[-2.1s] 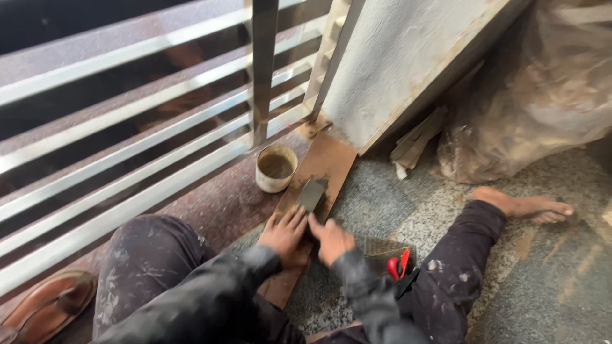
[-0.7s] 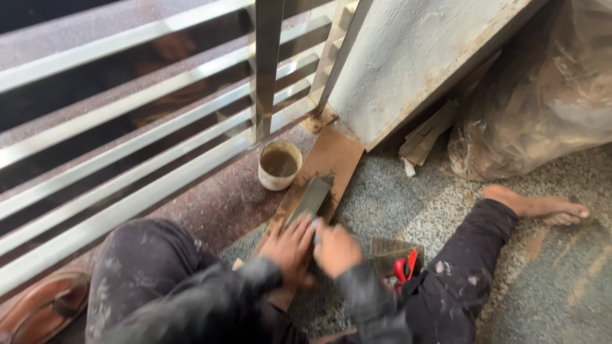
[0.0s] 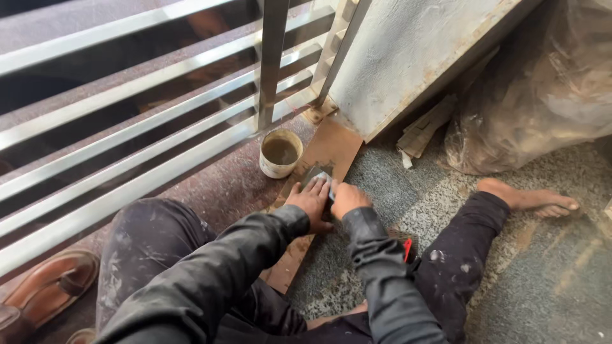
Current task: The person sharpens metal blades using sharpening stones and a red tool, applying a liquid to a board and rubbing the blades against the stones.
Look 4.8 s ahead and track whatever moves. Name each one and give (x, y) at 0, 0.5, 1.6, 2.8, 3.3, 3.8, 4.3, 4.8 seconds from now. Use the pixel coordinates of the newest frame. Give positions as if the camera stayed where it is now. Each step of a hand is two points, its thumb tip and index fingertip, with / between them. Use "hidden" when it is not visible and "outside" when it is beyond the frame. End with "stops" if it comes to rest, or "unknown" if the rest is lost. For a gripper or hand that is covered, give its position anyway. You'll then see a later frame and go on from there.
wide chisel with wooden handle and blue collar: (328, 187) (332, 191) (320, 211) (331, 220) (323, 227) (323, 235) (400, 260) (389, 256)
grey sharpening stone: (313, 178) (313, 178) (313, 178) (313, 178) (313, 178) (313, 178) (313, 178) (326, 191)
left hand: (332, 230)/(328, 181) (334, 237)/(331, 186) (315, 259)/(318, 205) (320, 249)/(321, 203) (318, 261)/(314, 207) (310, 261)/(317, 216) (325, 170)/(309, 172) (342, 219)/(336, 180)
right hand: (337, 204)/(337, 194) (339, 210)/(339, 199) (326, 226)/(330, 208) (333, 216)/(336, 213) (327, 220)/(331, 219) (326, 230)/(332, 230) (403, 241)/(393, 247) (395, 233)/(385, 242)

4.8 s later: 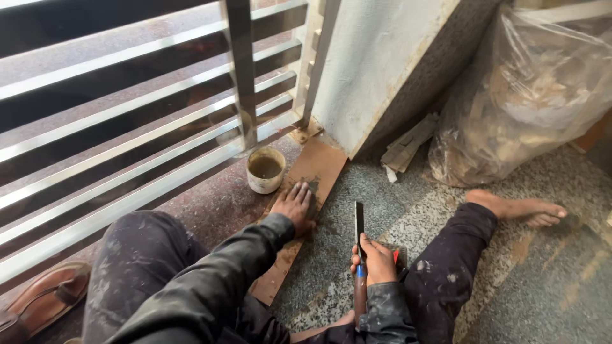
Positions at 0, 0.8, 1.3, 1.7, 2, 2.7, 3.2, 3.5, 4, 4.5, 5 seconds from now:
wide chisel with wooden handle and blue collar: (361, 256) (291, 157) (289, 162) (329, 251) (341, 229) (336, 232) (337, 230) (340, 235) (434, 264) (472, 291) (444, 315)
grey sharpening stone: (298, 196) (288, 199) (288, 199) (288, 199) (301, 192) (280, 131) (263, 161) (262, 155) (306, 154) (378, 167) (378, 167)
white mug: (265, 171) (265, 171) (265, 171) (265, 171) (265, 171) (265, 171) (265, 171) (270, 168) (308, 175) (354, 172) (367, 176)
left hand: (315, 223)/(309, 186) (260, 194)/(256, 204) (261, 195)/(261, 195) (273, 216)/(268, 208) (309, 209)/(292, 192) (292, 151)/(271, 133) (271, 167)/(239, 143) (266, 166)/(254, 167) (295, 168)/(296, 171) (352, 180)/(343, 169) outside
right hand: (365, 234)/(357, 243) (292, 158)/(294, 157) (303, 178)/(308, 177) (332, 246)/(331, 256) (332, 226)/(330, 227) (326, 231)/(327, 231) (328, 225)/(326, 226) (331, 231)/(332, 230) (419, 257)/(420, 254) (457, 282)/(460, 281) outside/(452, 320)

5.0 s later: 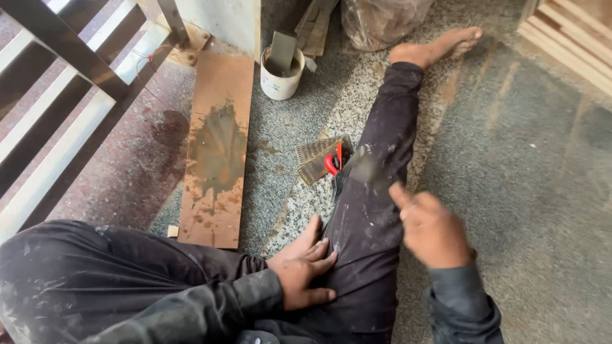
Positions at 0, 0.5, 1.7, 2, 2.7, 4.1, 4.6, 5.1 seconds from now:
wide chisel with wooden handle and blue collar: (384, 186) (428, 261) hidden hidden (401, 300) stops
black hand plane body: (339, 179) (339, 179) (339, 179) (336, 189) (202, 226) (207, 237) (212, 235) (200, 235)
red plane cap with knob: (331, 164) (331, 164) (331, 164) (324, 168) (217, 233) (214, 240) (223, 237) (214, 234)
flat red plane blade: (339, 155) (339, 155) (339, 155) (311, 182) (246, 245) hidden hidden hidden
left hand: (329, 298)/(333, 256) (310, 343)/(318, 311) (231, 270)/(227, 254) (284, 278)/(281, 262) (184, 213)/(224, 209) (182, 209)/(219, 216) (188, 209)/(218, 215) (179, 211)/(207, 214)
right hand: (410, 213)/(397, 186) (433, 287)/(428, 253) (407, 221)/(418, 213) (315, 170)/(336, 149) (247, 250)/(258, 225) (217, 247)/(220, 227) (220, 246)/(223, 225) (208, 242)/(217, 224)

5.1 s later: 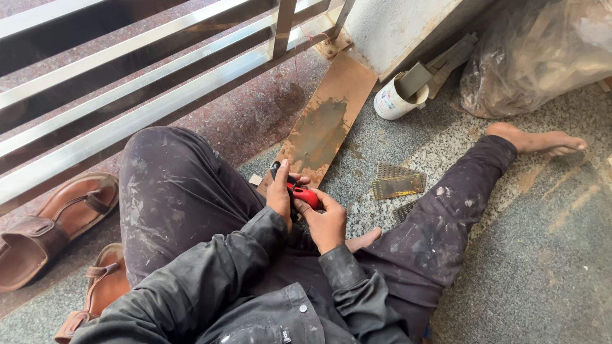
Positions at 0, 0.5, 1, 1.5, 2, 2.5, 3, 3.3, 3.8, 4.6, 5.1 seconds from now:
black hand plane body: (287, 191) (289, 190) (295, 198) (321, 183) (325, 191) (330, 198) (292, 196) (300, 196) stops
red plane cap with knob: (305, 196) (306, 199) (309, 201) hidden hidden hidden (313, 195) (318, 199) stops
flat red plane blade: hidden hidden hidden (316, 226) (324, 233) (332, 240) (325, 232) (321, 227) (315, 220) (313, 223) hidden
left hand: (282, 163)/(295, 177) (289, 161)/(299, 176) (290, 160)/(309, 181) (332, 197)/(325, 171) (336, 197)/(327, 169) (333, 196)/(332, 172) (295, 162)/(302, 172) (310, 175)/(305, 174) (306, 169)/(305, 174) (303, 169)/(304, 179) (300, 164)/(301, 175)
right hand: (296, 200)/(306, 189) (298, 202)/(305, 194) (303, 205)/(306, 198) (333, 198)/(316, 194) (346, 191)/(322, 187) (354, 186)/(327, 187) (306, 202)/(310, 194) (312, 204)/(312, 199) stops

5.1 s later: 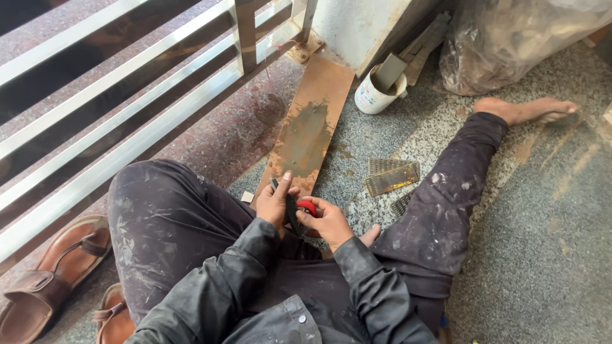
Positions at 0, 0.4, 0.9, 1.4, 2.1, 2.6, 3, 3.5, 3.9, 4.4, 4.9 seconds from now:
red plane cap with knob: (306, 206) (306, 205) (307, 210) (305, 209) (305, 209) (307, 208) (302, 207) (309, 210) (301, 210) (332, 203) (331, 181)
flat red plane blade: hidden hidden hidden (305, 226) (305, 226) hidden hidden hidden hidden (334, 168) (299, 200)
left hand: (285, 174)/(289, 184) (284, 175)/(288, 183) (287, 177)/(291, 184) (289, 178)/(292, 183) (289, 179)/(292, 179) (292, 177)/(294, 177) (283, 172)/(290, 179) (285, 173)/(293, 180) (271, 170)/(280, 176) (290, 175)/(301, 188) (308, 201)/(303, 199)
right hand: (302, 215)/(301, 203) (305, 212)/(301, 198) (306, 216)/(304, 201) (306, 216)/(308, 195) (306, 217)/(310, 196) (303, 213)/(304, 202) (303, 210)/(306, 197) (304, 214)/(310, 202) (302, 220)/(310, 207) (345, 201)/(334, 203) (343, 179)/(336, 166)

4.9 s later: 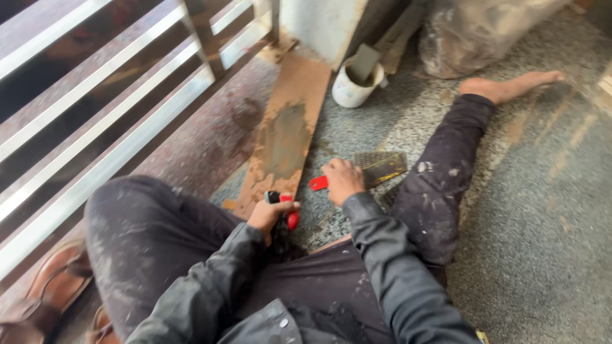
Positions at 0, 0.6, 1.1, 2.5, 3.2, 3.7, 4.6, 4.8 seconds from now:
black hand plane body: (277, 222) (379, 148) (383, 120) stops
red plane cap with knob: (320, 183) (350, 168) (378, 155) stops
flat red plane blade: (288, 204) (423, 171) (460, 173) (402, 171) (405, 215) (395, 225) (330, 209) (330, 206)
perforated metal sharpening plate: (373, 159) hidden hidden (370, 183) (337, 248) (308, 264) (279, 139) (285, 141)
yellow-backed sharpening plate: (383, 170) (383, 170) (381, 177) (374, 212) (363, 199) stops
left hand: (296, 205)/(292, 204) (370, 155)/(378, 146) (361, 187)/(356, 162) (349, 194)/(346, 181) (331, 260)/(342, 253) (309, 272)/(323, 265) (276, 143)/(273, 139) (279, 146)/(271, 142)
right hand: (332, 180)/(324, 168) (442, 174)/(447, 170) (466, 181)/(472, 174) (385, 175)/(394, 175) (374, 211)/(390, 214) (364, 222)/(376, 217) (321, 217)/(323, 201) (321, 213)/(322, 197)

